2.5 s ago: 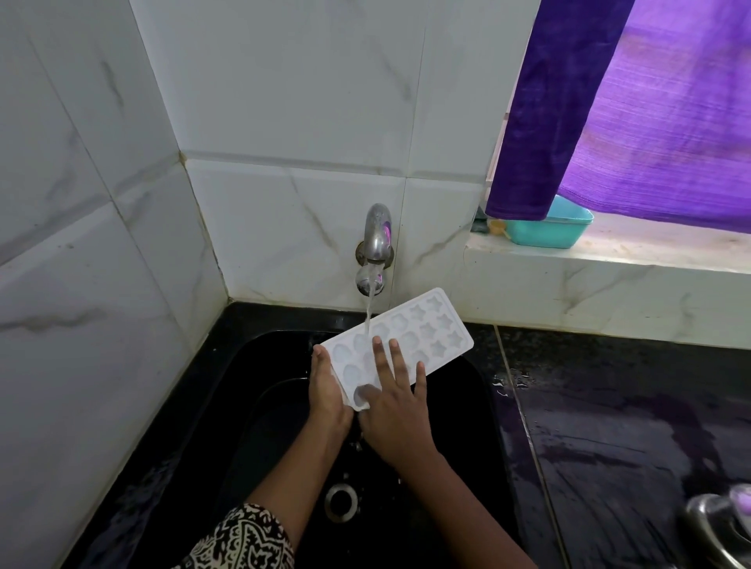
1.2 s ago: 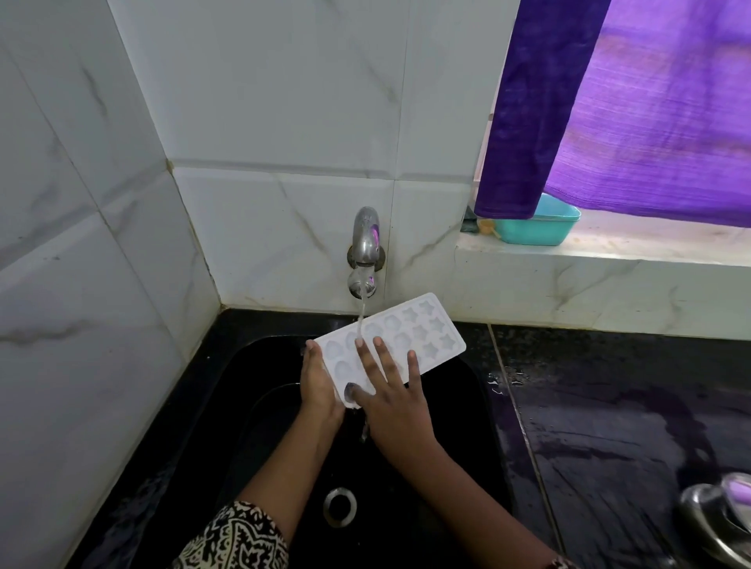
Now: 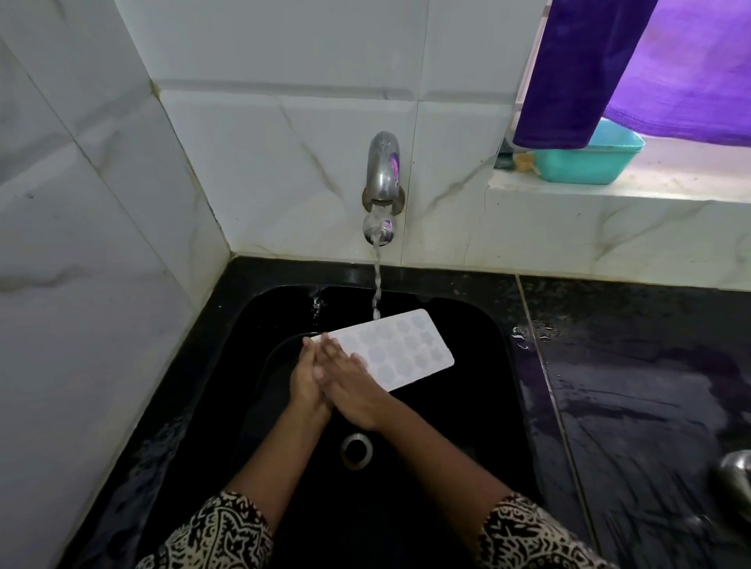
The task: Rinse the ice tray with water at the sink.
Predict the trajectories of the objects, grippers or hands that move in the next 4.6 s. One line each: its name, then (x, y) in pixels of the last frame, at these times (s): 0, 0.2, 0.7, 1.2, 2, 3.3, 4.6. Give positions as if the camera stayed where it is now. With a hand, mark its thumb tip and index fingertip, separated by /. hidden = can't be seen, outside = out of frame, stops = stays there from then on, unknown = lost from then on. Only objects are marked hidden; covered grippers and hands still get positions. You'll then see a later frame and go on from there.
white ice cube tray: (381, 352) (372, 358) (372, 368) (366, 358) (392, 359) (298, 342) (320, 342)
left hand: (310, 337)/(335, 338) (298, 349)/(334, 346) (297, 357)/(327, 356) (291, 359)/(321, 355) (316, 370)/(360, 382) (219, 356)/(224, 342) (259, 338)/(244, 308)
right hand: (316, 371)/(319, 337) (372, 351)/(383, 316) (330, 387)/(325, 347) (304, 395)/(300, 358) (438, 334)/(422, 314) (379, 337)/(373, 322) (392, 358)/(398, 337)

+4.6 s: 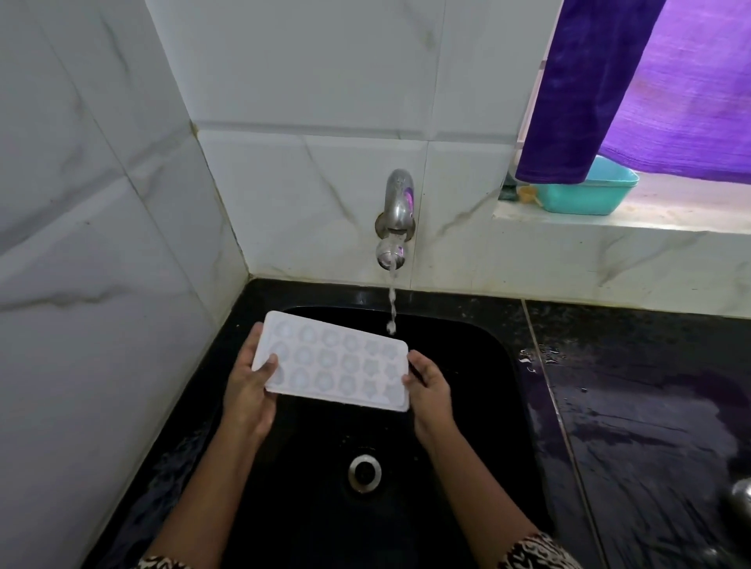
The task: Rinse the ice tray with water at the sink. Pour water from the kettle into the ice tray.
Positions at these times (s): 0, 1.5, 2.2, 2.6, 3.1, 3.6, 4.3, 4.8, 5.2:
white ice cube tray: (333, 361) (360, 381) (369, 372) (380, 399) (378, 437) (363, 500) (402, 488) outside outside
left hand: (276, 356)/(263, 326) (296, 390)/(285, 365) (288, 374)/(291, 360) (305, 382)/(317, 384) (335, 425)/(306, 411) (316, 481)/(306, 470) (342, 465)/(327, 444) outside/(518, 512) outside/(589, 550)
right hand: (402, 378)/(407, 357) (412, 309)/(420, 321) (435, 373)/(429, 347) (423, 399)/(437, 393) (425, 439)/(450, 426) (417, 485)/(447, 467) (471, 502)/(500, 482) outside outside

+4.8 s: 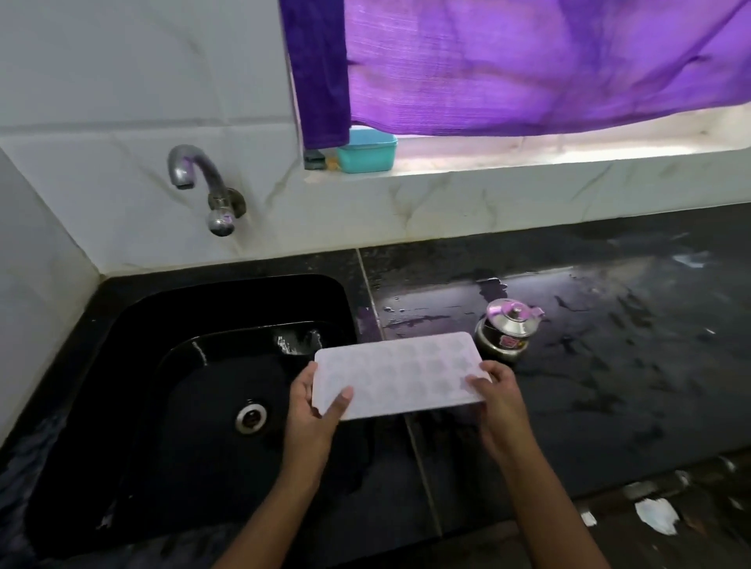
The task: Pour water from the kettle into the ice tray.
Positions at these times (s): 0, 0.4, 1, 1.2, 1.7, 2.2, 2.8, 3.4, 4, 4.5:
white ice cube tray: (400, 375) (450, 403) (457, 401) (457, 403) (454, 404) (472, 366) (468, 354) (462, 386) (466, 384) (456, 361)
small steel kettle with lid: (507, 328) (507, 328) (507, 328) (504, 329) (508, 327) (545, 305) (492, 304) (507, 301) (525, 307) (532, 304)
left hand: (347, 391)/(322, 366) (446, 438)/(372, 376) (451, 433)/(378, 377) (451, 434)/(379, 378) (450, 436)/(381, 380) (475, 390)/(394, 357) (457, 386)/(395, 335) (407, 372)/(400, 326) (501, 359)/(427, 331) (465, 375)/(490, 314)
right hand: (466, 377)/(475, 364) (515, 404)/(521, 377) (535, 307)/(527, 311) (534, 315)/(542, 326) (529, 315)/(551, 326) (573, 287)/(593, 297) (516, 285)/(531, 289) (535, 280)/(550, 285) (555, 286)/(566, 290) (564, 284)/(566, 285)

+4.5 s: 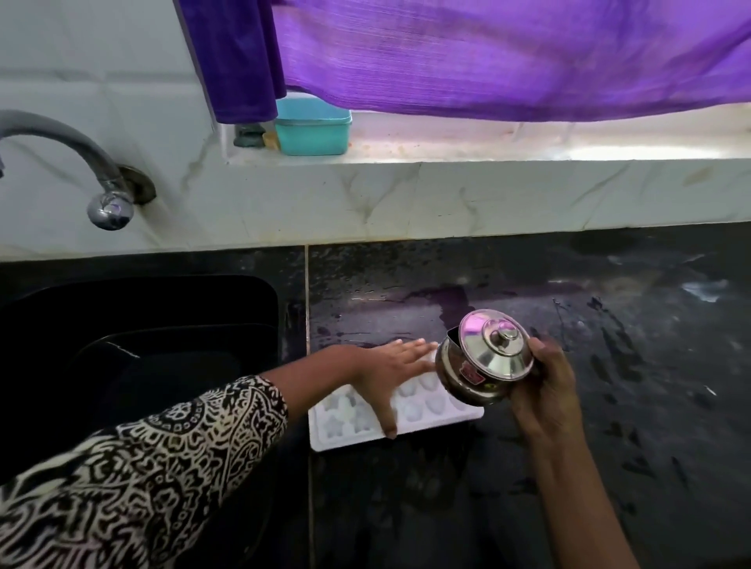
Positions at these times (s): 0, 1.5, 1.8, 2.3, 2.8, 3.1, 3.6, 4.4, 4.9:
white ice cube tray: (393, 405) (385, 391) stops
small steel kettle with lid: (485, 357) (387, 346) (385, 347) (383, 348) stops
left hand: (394, 432)/(440, 352) (358, 431)/(308, 374) stops
right hand: (525, 341)/(528, 344) (405, 319)/(420, 331) (400, 321)/(418, 332) (394, 319)/(411, 329) (386, 318)/(402, 327) (382, 318)/(402, 326) (381, 318)/(398, 324) stops

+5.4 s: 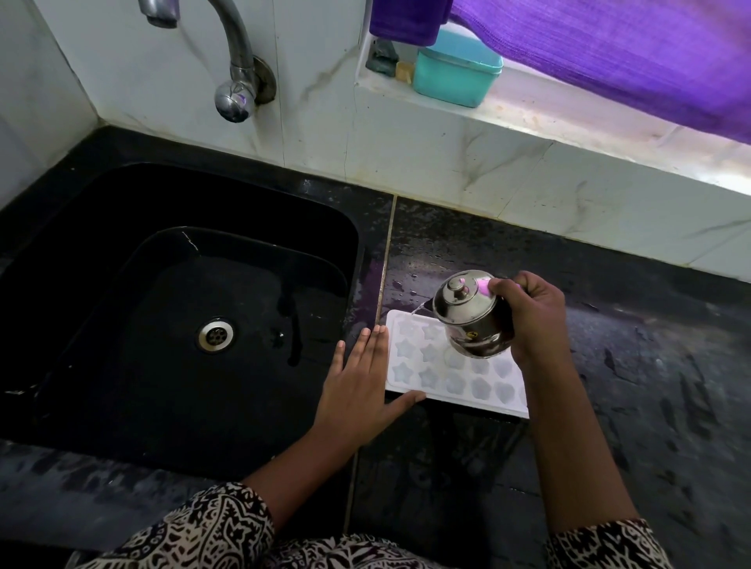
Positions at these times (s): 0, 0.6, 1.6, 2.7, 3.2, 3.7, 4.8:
small steel kettle with lid: (473, 313) (493, 323) (498, 326) (504, 323) (522, 326) (527, 334) (530, 332)
right hand: (492, 282)/(509, 298) (513, 294)/(533, 311) (512, 294)/(533, 310) (519, 291)/(539, 309) (549, 301)/(566, 316) (547, 303)/(567, 321) (542, 299)/(568, 316)

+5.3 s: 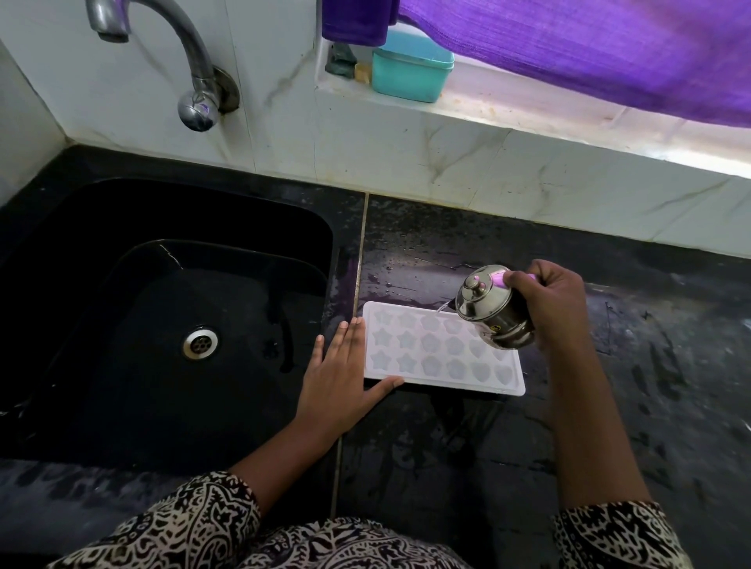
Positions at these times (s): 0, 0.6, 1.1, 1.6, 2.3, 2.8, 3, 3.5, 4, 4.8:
small steel kettle with lid: (494, 306) (496, 306) (499, 308) (501, 308) (526, 316) (525, 316) (525, 314) (523, 314) (526, 311) (528, 308)
right hand: (506, 274)/(526, 288) (507, 274)/(528, 288) (518, 275)/(537, 292) (523, 278)/(543, 295) (546, 286)/(560, 299) (537, 286)/(559, 301) (535, 283)/(557, 298) (532, 281)/(553, 297) (536, 279)/(555, 294) (537, 275)/(557, 290)

